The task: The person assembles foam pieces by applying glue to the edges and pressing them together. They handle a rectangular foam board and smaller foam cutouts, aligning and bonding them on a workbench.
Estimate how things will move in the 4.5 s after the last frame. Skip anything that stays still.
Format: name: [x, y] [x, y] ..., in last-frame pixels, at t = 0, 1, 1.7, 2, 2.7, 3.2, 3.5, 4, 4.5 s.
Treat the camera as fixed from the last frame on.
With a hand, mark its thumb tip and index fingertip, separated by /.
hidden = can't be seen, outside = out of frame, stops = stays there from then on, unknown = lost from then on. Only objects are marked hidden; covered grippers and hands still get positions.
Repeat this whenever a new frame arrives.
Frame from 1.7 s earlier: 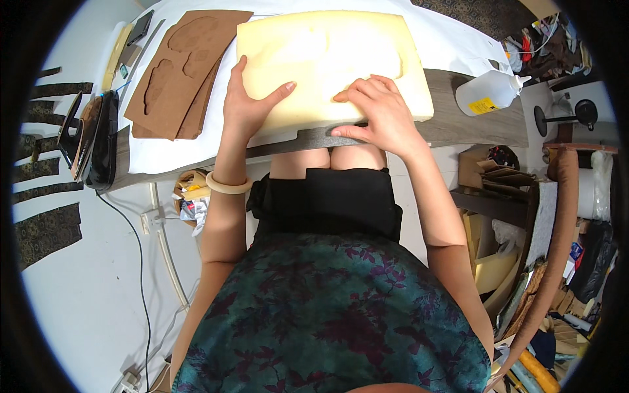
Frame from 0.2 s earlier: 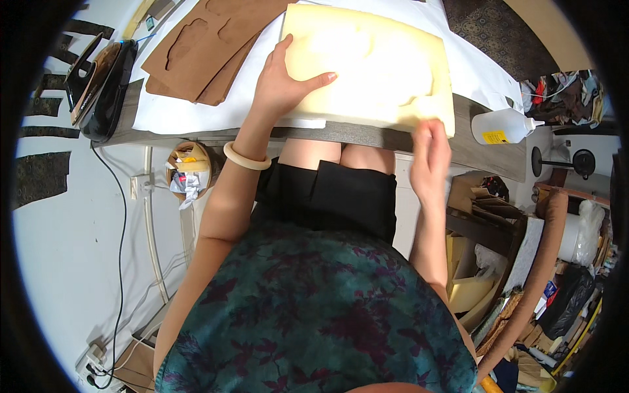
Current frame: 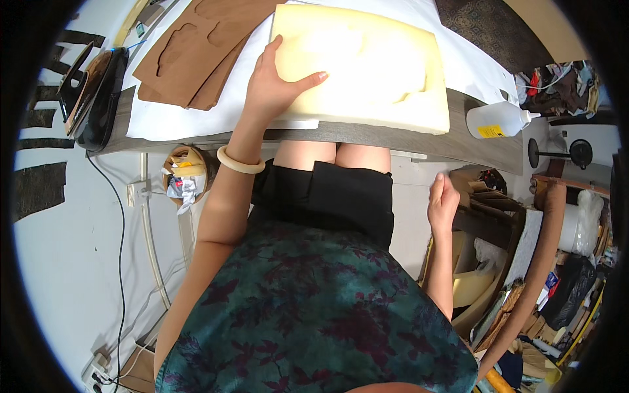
left hand: [324, 80]/[277, 42] [319, 76]/[273, 44] [314, 52]/[277, 24] [330, 68]/[284, 31] [358, 123]/[360, 99] [359, 124]/[357, 101] [356, 125]/[354, 101] [352, 125]/[352, 102] [358, 124]/[354, 101]
right hand: [438, 174]/[433, 190] [410, 90]/[412, 71] [423, 67]/[434, 49] [411, 73]/[421, 50] [403, 80]/[408, 65] [402, 80]/[406, 66] [404, 80]/[408, 65] [403, 80]/[409, 66] [408, 82]/[416, 69]

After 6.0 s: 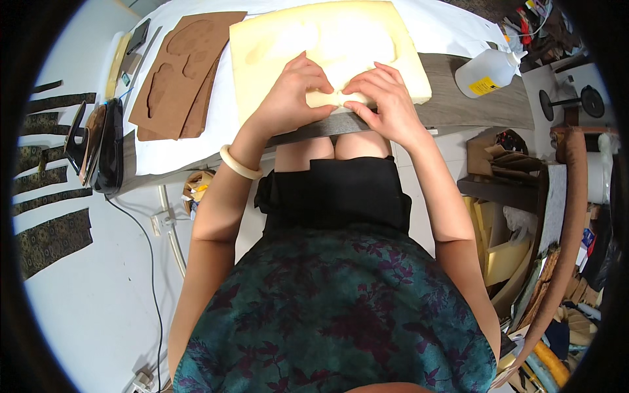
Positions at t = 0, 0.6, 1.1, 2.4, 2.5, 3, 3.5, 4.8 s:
left hand: [331, 106]/[328, 96] [331, 109]/[329, 93] [330, 108]/[329, 93] [327, 106]/[336, 82] [328, 106]/[336, 82] [330, 106]/[333, 86] [337, 107]/[337, 84] [343, 111]/[338, 89]

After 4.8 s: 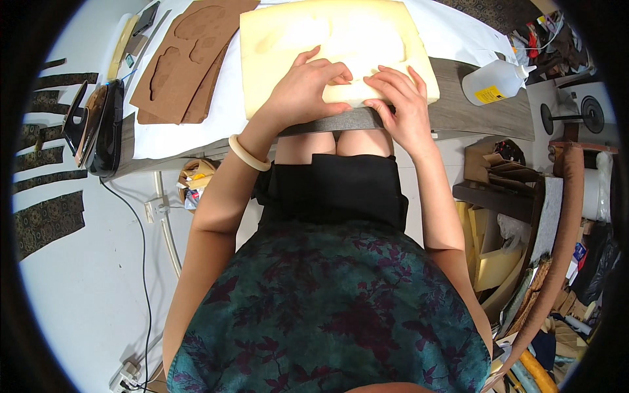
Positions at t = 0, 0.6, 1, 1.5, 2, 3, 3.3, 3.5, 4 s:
left hand: [350, 107]/[347, 85] [350, 105]/[341, 88] [353, 106]/[344, 88] [358, 107]/[355, 60] [356, 108]/[350, 53] [348, 108]/[339, 89] unknown
right hand: [365, 101]/[366, 81] [406, 58]/[415, 37] [403, 53]/[419, 30] [400, 56]/[426, 37] stops

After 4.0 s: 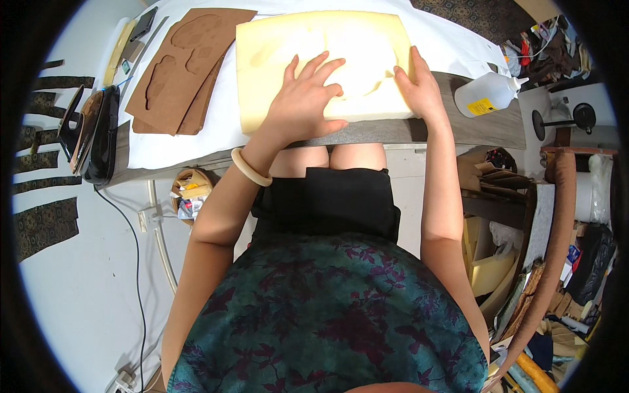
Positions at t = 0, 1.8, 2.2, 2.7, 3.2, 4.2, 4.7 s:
left hand: [339, 123]/[336, 95] [289, 69]/[272, 51] [299, 67]/[288, 50] [312, 68]/[297, 48] [311, 66]/[301, 55] [323, 77]/[309, 63] [322, 77]/[309, 63]
right hand: [394, 68]/[416, 49] [365, 72]/[371, 52] unknown

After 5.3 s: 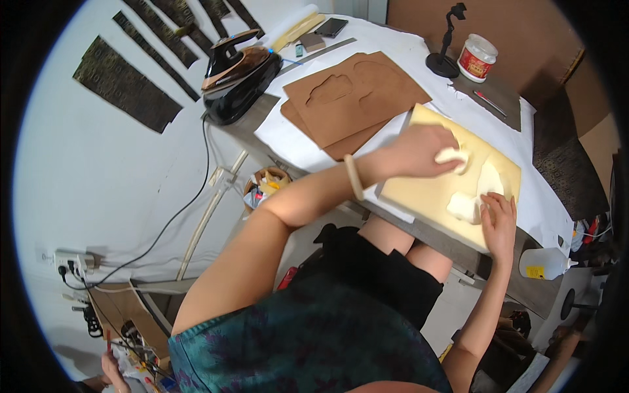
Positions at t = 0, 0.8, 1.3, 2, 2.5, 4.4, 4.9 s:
black smartphone: [330, 28] [337, 25] [392, 29] [435, 81] [428, 73] [342, 40] [342, 40]
left hand: [456, 158]/[452, 144] [344, 33]/[324, 22] [404, 44]/[376, 18] [439, 109]/[417, 62] [431, 98]/[411, 58] unknown
right hand: [487, 209]/[486, 200] [482, 225]/[486, 211] [482, 217]/[485, 205] [482, 206]/[483, 200] [482, 209]/[483, 202] unknown

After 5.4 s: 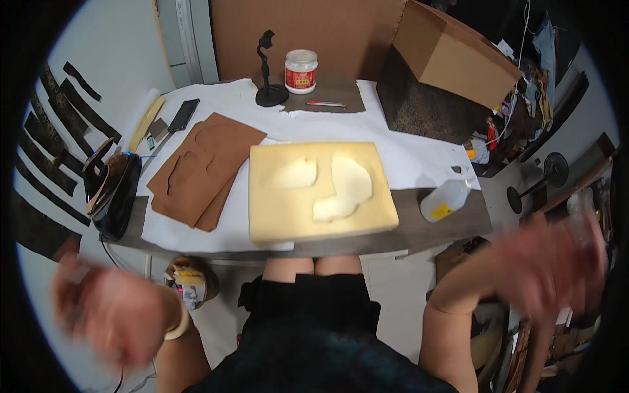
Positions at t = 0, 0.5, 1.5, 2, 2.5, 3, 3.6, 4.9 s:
red and silver pen-shaped tool: [326, 103] [329, 112] [340, 95] [348, 99] stops
plastic squeeze bottle with yellow label: [445, 199] [445, 199] [445, 199] [445, 199] [445, 199] [445, 199] [445, 199] [350, 192]
left hand: [100, 350]/[73, 314] [215, 227]/[202, 213] [213, 236]/[209, 230] [220, 230]/[217, 225] [224, 226]/[223, 222] [223, 230]/[221, 227] [225, 228]/[223, 226] [345, 236]/[315, 175]

